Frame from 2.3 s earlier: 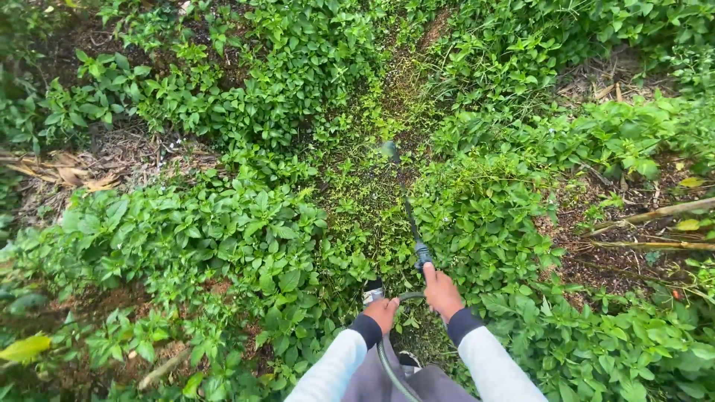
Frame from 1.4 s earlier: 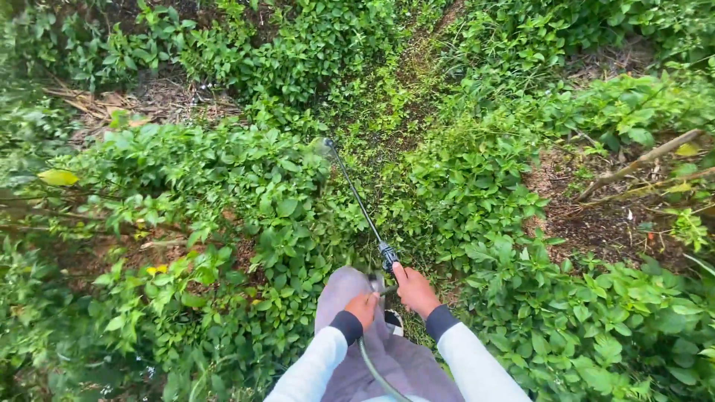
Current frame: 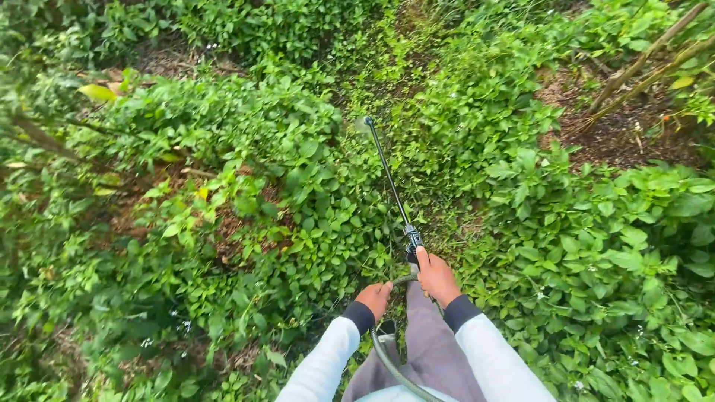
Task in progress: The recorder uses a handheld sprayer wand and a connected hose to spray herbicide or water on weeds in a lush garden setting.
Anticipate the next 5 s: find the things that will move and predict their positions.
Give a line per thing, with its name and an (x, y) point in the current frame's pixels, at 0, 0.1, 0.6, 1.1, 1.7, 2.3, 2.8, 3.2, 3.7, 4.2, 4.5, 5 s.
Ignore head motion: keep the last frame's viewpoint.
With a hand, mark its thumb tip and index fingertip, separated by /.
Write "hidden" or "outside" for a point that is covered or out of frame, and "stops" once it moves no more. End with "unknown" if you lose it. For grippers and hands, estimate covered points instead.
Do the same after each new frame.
black sprayer wand: (398, 201) (390, 209) (474, 240) (489, 275) (423, 329) (561, 351) (501, 375) (412, 390) outside outside outside outside
grey-green hose: (375, 341) (370, 351) (401, 378) outside outside outside outside outside outside outside outside outside
left hand: (390, 284)/(385, 300) (385, 294)/(381, 311) (428, 325)/(417, 339) (449, 357)/(440, 369) outside outside outside outside outside outside outside outside
right hand: (420, 249)/(420, 272) (413, 257)/(414, 280) (478, 295)/(476, 314) (500, 335)/(492, 355) (454, 385)/outside outside outside outside outside outside outside outside

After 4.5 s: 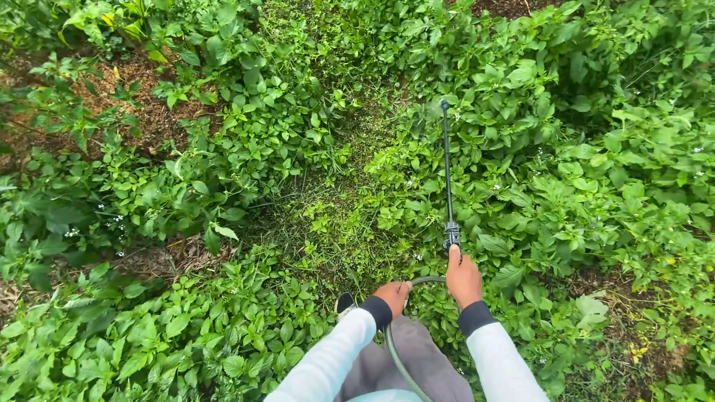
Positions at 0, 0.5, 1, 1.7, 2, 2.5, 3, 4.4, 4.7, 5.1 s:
black sprayer wand: (449, 188) (390, 216) (370, 212) (344, 217) (319, 251) (269, 281) (269, 256) (269, 252) (282, 240) (311, 220)
grey-green hose: (390, 341) (379, 356) (371, 360) (371, 357) (371, 357) (363, 361) (369, 358) (370, 358) (373, 356) (376, 352)
left hand: (410, 284)/(404, 299) (393, 296)/(390, 309) (381, 296)/(380, 312) (378, 295)/(378, 308) (372, 294)/(375, 312) (349, 297)/(358, 307) (352, 291)/(360, 306) (360, 290)/(367, 304) (368, 288)/(372, 306) (376, 287)/(378, 306)
right hand: (454, 248)/(458, 265) (422, 260)/(422, 283) (407, 255)/(407, 279) (390, 259)/(398, 281) (369, 274)/(383, 293) (331, 286)/(349, 298) (337, 275)/(355, 291) (343, 275)/(364, 294) (355, 269)/(371, 289) (375, 257)/(387, 282)

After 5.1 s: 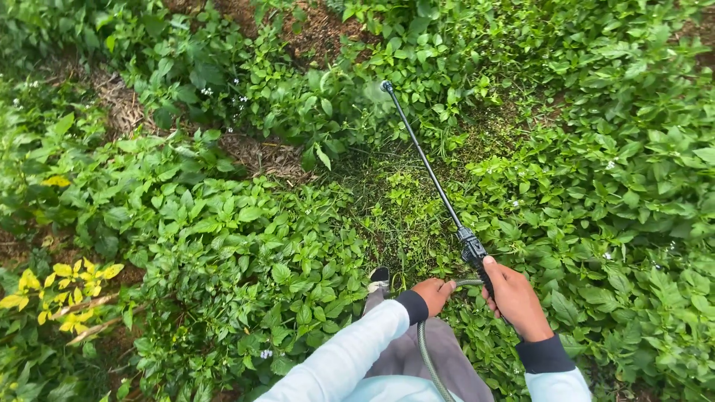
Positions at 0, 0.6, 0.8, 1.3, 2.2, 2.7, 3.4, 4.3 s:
black sprayer wand: (440, 191) (497, 222) (521, 236) (534, 232) (523, 225) (503, 222) (528, 222) (554, 244)
grey-green hose: (422, 339) (428, 335) (429, 332) (429, 324) (422, 321) (417, 324) (426, 320) (433, 322)
left hand: (454, 284)/(443, 301) (472, 293)/(457, 305) (474, 297)/(457, 309) (478, 296)/(461, 306) (456, 280)/(449, 295) (449, 280)/(442, 295) (461, 280)/(453, 295) (473, 290)/(463, 303)
right hand: (488, 259)/(483, 288) (523, 279)/(507, 295) (535, 288)/(516, 299) (504, 304)/(505, 312) (490, 288)/(496, 303) (508, 277)/(485, 291) (520, 279)/(505, 288) (519, 304)/(520, 316)

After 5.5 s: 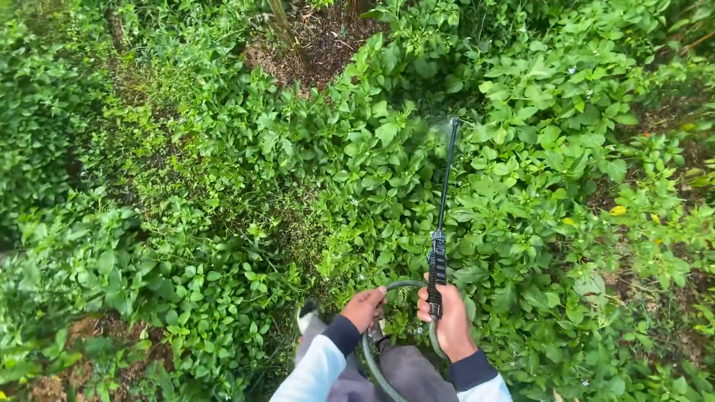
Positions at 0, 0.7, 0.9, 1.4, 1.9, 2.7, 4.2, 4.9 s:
black sprayer wand: (441, 218) (386, 172) (376, 165) (332, 182) (345, 175) (407, 137) outside outside
grey-green hose: (366, 346) (302, 283) (292, 276) (284, 279) (287, 287) (317, 245) (487, 35) (514, 29)
left hand: (382, 288)/(382, 306) (333, 238)/(330, 253) (325, 231)/(320, 246) (325, 238)/(318, 253) (326, 249)/(318, 263) (345, 214)/(340, 224) (503, 17)/(492, 24) outside/(524, 6)
right hand: (439, 283)/(427, 277) (384, 230)/(367, 224) (367, 221)/(356, 220) (335, 235)/(328, 244) (340, 232)/(335, 243) (391, 182)/(383, 194) outside outside

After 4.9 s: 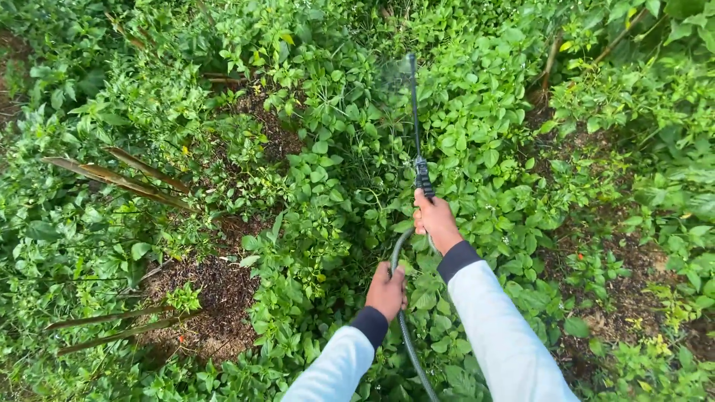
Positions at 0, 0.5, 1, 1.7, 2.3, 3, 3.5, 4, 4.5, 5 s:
black sprayer wand: (418, 143) (418, 133) (416, 125) (455, 132) (466, 137) (470, 169) (470, 244) (442, 385) outside outside
grey-green hose: (402, 322) (409, 319) (403, 320) (419, 324) (423, 328) (417, 351) outside outside outside outside
left hand: (401, 269)/(399, 277) (413, 261)/(414, 272) (404, 260)/(408, 272) (428, 267)/(429, 277) (433, 271)/(432, 280) (431, 293)/(431, 303) (419, 370)/(420, 382) outside outside outside
right hand: (417, 190)/(417, 205) (425, 188)/(426, 202) (418, 181)/(421, 196) (448, 187)/(451, 201) (455, 190)/(459, 203) (459, 214)/(461, 230) (455, 288)/(458, 305) outside outside outside

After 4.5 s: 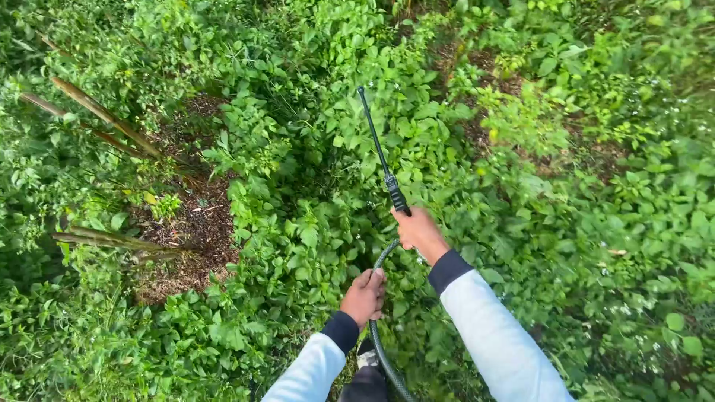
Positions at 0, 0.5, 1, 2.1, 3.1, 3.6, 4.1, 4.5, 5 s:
black sprayer wand: (383, 162) (433, 238) (454, 312) (365, 246) (302, 103) (291, 32) (280, 6) (312, 9) (290, 36)
grey-green hose: (373, 329) outside outside (360, 384) (318, 217) (308, 140) (307, 117) (318, 119) (308, 144)
left hand: (381, 271)/(383, 284) (435, 365)/(438, 376) outside (374, 326)/(376, 339) (320, 179)/(321, 187) (303, 111)/(305, 119) (301, 91)/(302, 98) (314, 92)/(316, 100) (303, 113)/(305, 123)
right hand: (392, 208)/(400, 223) (446, 297)/(454, 311) (476, 370)/(482, 380) (384, 292)/(393, 297) (323, 140)/(326, 150) (308, 70)/(309, 84) (299, 45)/(303, 59) (320, 45)/(326, 58) (309, 69)/(311, 83)

